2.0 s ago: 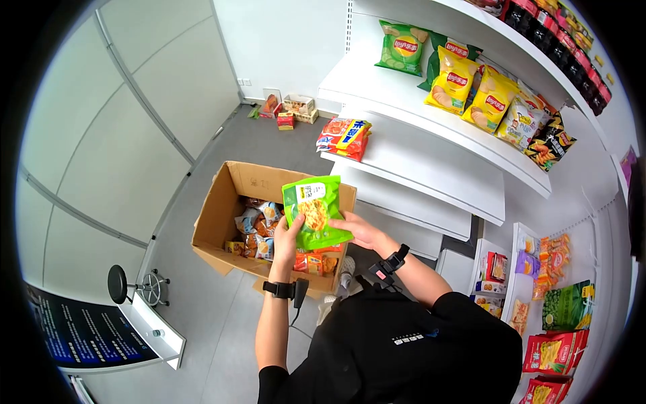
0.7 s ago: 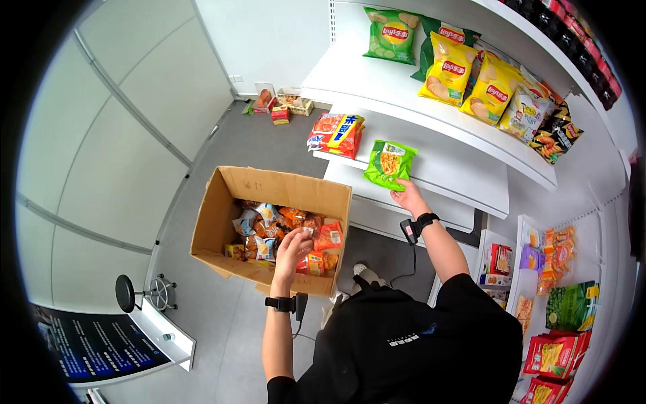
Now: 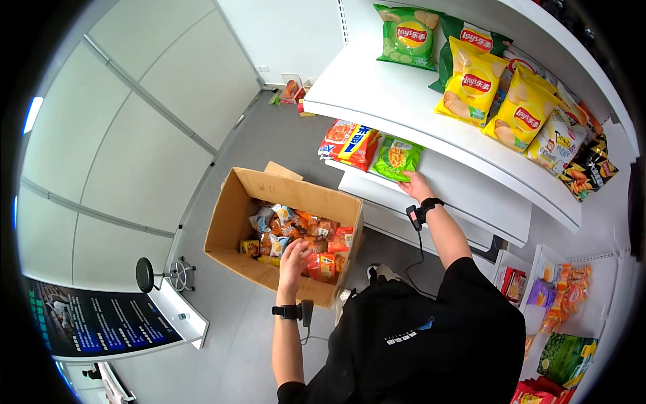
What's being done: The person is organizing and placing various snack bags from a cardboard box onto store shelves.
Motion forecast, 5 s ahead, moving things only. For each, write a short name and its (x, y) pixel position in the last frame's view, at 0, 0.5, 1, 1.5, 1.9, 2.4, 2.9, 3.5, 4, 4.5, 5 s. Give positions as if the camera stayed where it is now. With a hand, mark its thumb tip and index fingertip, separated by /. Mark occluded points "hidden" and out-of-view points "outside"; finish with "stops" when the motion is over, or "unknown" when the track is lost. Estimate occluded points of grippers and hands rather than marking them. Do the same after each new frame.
orange-red snack bag: (341, 239) (341, 239) (341, 239) (341, 239) (341, 239) (341, 239) (341, 242) (351, 245) (343, 247) (324, 243) (273, 231)
left hand: (298, 245)/(302, 240) (303, 241)/(306, 236) (275, 267)/(279, 264) (248, 272)/(253, 270) (240, 267)/(246, 267) (232, 261)/(239, 261) (231, 260)/(241, 263) (232, 266)/(240, 269) (232, 264)/(241, 267) (232, 263)/(241, 263) (238, 257)/(247, 259)
right hand: (402, 171)/(402, 168) (404, 169)/(405, 169) (404, 177)/(406, 179) (325, 186)/(327, 188) (294, 197)/(295, 203) (277, 218)/(284, 224) (332, 232)/(338, 237) (346, 230)/(349, 233) (340, 234)/(343, 237) (322, 235)/(323, 238) (281, 229)/(282, 228)

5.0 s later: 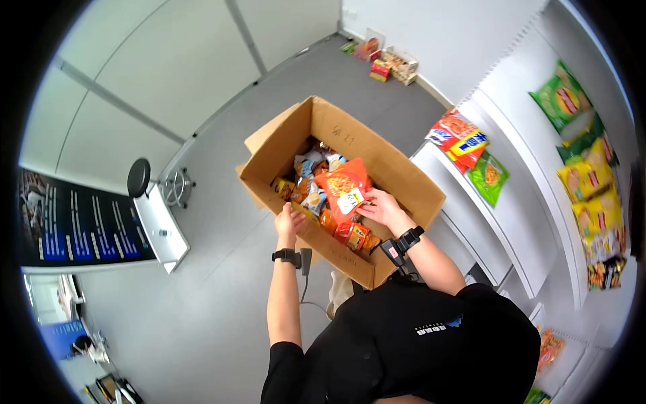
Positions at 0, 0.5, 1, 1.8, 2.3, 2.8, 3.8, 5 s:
orange-red snack bag: (345, 189) (370, 204) (434, 233) (497, 180) stops
left hand: (288, 202)/(295, 207) (358, 207)/(359, 199) (427, 235)/(426, 225) (424, 219)/(419, 209) (432, 219)/(423, 209) (414, 218)/(408, 210) (393, 218)/(389, 210) (300, 214)/(291, 216)
right hand: (367, 193)/(364, 191) (405, 224)/(399, 223) (447, 243)/(442, 243) (509, 181)/(504, 177) (511, 181)/(501, 182) (502, 191)/(502, 185) (504, 194)/(498, 195) (437, 178)/(431, 185)

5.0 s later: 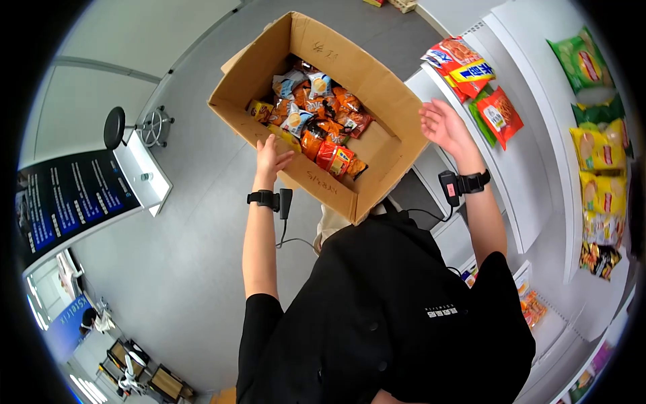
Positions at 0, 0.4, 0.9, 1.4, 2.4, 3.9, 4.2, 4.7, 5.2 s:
red noodle packet with yellow stripe: (335, 158) (335, 158) (333, 157) (334, 169) (345, 127) (461, 63) (463, 66) (466, 68) (472, 67)
left hand: (272, 135)/(263, 139) (270, 135)/(261, 139) (270, 133)/(262, 140) (271, 133)/(264, 140) (333, 151)/(316, 123) (378, 109)/(371, 100) (372, 112)/(365, 105) (363, 115)/(359, 108) (342, 118)/(342, 114)
right hand: (434, 100)/(425, 107) (341, 88)/(340, 98) (341, 137)/(342, 141) (336, 160)/(342, 160) (362, 114)/(356, 118) (480, 70)/(475, 72) (482, 74)/(476, 78) (488, 80)/(481, 94) (487, 86)/(486, 102)

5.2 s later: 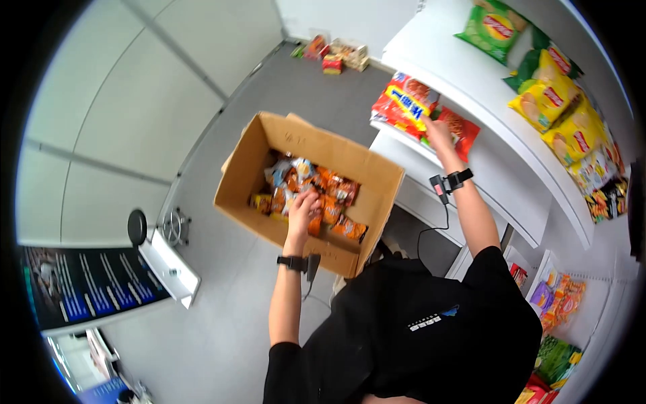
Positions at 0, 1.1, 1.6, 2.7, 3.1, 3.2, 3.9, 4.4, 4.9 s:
dark red snack bag: (344, 191) (344, 191) (344, 191) (342, 194) (318, 194) (311, 191) (363, 207) (423, 183) (453, 135)
left hand: (310, 196)/(312, 191) (263, 222)/(260, 224) (261, 221)/(261, 223) (263, 219)/(264, 223) (266, 220)/(270, 223) (270, 218)/(276, 222) (351, 202)/(353, 195) (411, 184)/(407, 177) (406, 183)/(397, 173)
right hand: (421, 116)/(427, 130) (376, 167)/(383, 178) (343, 183)/(348, 193) (344, 194)/(343, 198) (324, 191)/(323, 194) (321, 188)/(319, 191) (386, 207)/(382, 207) (441, 182)/(432, 176) (470, 129)/(465, 128)

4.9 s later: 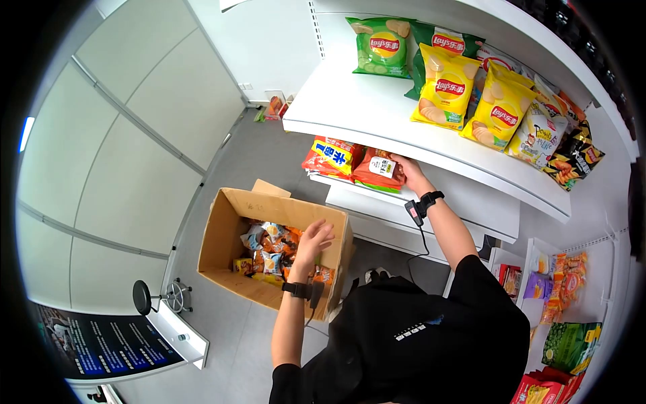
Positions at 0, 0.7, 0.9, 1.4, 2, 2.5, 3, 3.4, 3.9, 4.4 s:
dark red snack bag: (382, 167) (380, 166) (381, 174) (354, 193) (363, 187) (367, 183) (346, 152) (318, 99) stops
left hand: (327, 228)/(324, 221) (323, 227)/(323, 221) (320, 227)/(320, 221) (328, 223)/(336, 212) (344, 214)/(349, 201) (344, 209)/(350, 200) (321, 172)/(333, 171) (300, 115)/(304, 115) (300, 108)/(302, 111) (273, 166)/(278, 173)
right hand: (392, 156)/(390, 157) (400, 160)/(395, 159) (398, 168)/(396, 170) (378, 190)/(371, 188) (385, 193)/(378, 183) (390, 192)/(382, 183) (391, 184)/(382, 170) (410, 188)/(399, 175) (405, 188)/(394, 180) (378, 196)/(367, 195)

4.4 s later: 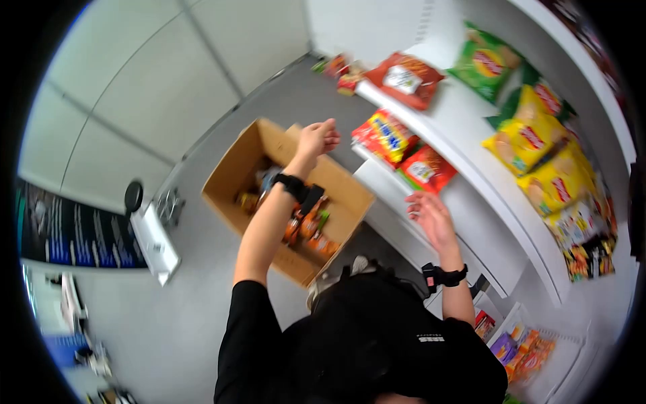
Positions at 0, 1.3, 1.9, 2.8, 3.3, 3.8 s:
yellow Lay's chip bag: (266, 223) (266, 223) (266, 223) (267, 219) (270, 198) (267, 184)
left hand: (333, 121)/(334, 130) (235, 209)/(238, 213) (231, 204)/(230, 212) (232, 206)/(232, 214) (231, 203)/(235, 210) (255, 203)/(250, 195)
right hand: (425, 200)/(415, 194) (318, 201)/(315, 206) (267, 196)/(274, 201) (265, 216)/(267, 214) (268, 195)/(271, 194) (269, 177)/(271, 181)

